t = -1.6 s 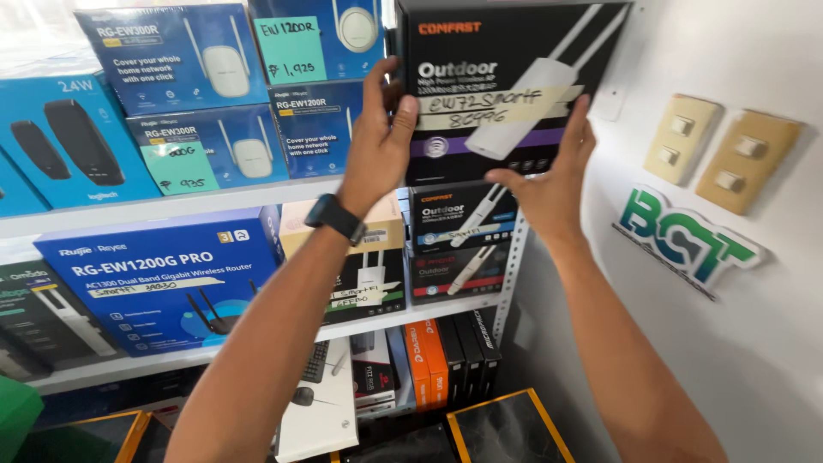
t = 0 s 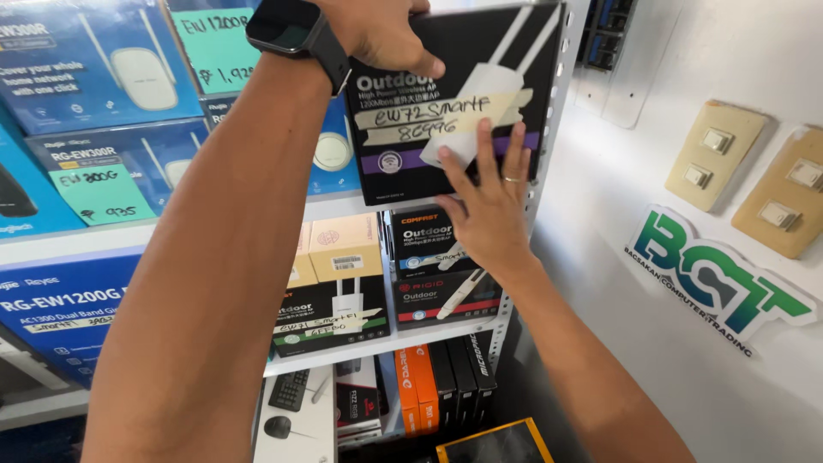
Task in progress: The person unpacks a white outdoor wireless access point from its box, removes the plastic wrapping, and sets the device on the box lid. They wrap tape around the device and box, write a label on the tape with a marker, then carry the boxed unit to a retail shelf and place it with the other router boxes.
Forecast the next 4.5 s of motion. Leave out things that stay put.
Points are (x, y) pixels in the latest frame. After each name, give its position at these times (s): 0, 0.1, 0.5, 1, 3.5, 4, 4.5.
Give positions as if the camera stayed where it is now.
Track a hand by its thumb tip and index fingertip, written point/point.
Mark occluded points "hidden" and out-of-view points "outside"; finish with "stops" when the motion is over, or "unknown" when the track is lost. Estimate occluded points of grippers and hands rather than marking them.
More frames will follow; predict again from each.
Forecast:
right hand: (441, 196)/(449, 144) (437, 197)/(434, 149) (434, 193)/(430, 152) (414, 177)/(438, 129) (367, 82)/(375, 19) (530, 162)/(544, 122) (517, 153)/(537, 129)

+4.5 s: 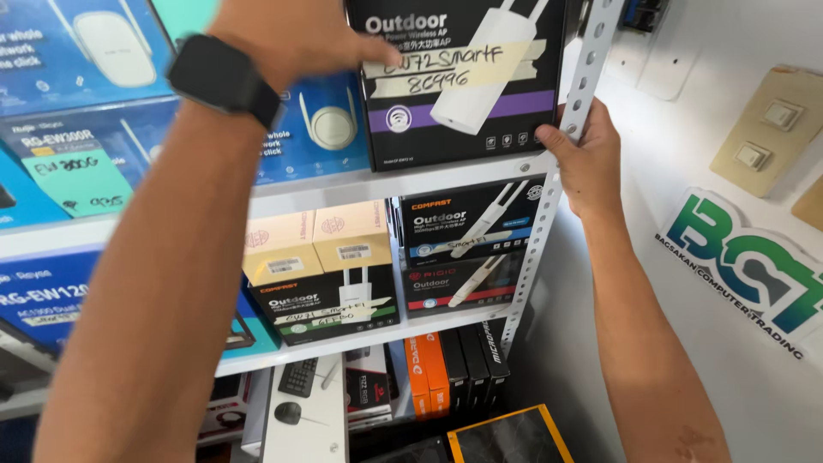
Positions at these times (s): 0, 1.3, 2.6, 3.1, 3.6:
black Comfast access point box with tape label: (460, 67) (466, 60) (466, 68) (468, 66) (463, 91)
left hand: (391, 63)/(348, 15) (464, 80)/outside (445, 69)/(425, 19) (452, 85)/(424, 32) (388, 278)/(332, 191)
right hand: (538, 129)/(561, 101) (586, 71)/(559, 70) (534, 112)/(592, 56) (547, 127)/(590, 73) (449, 232)/(453, 191)

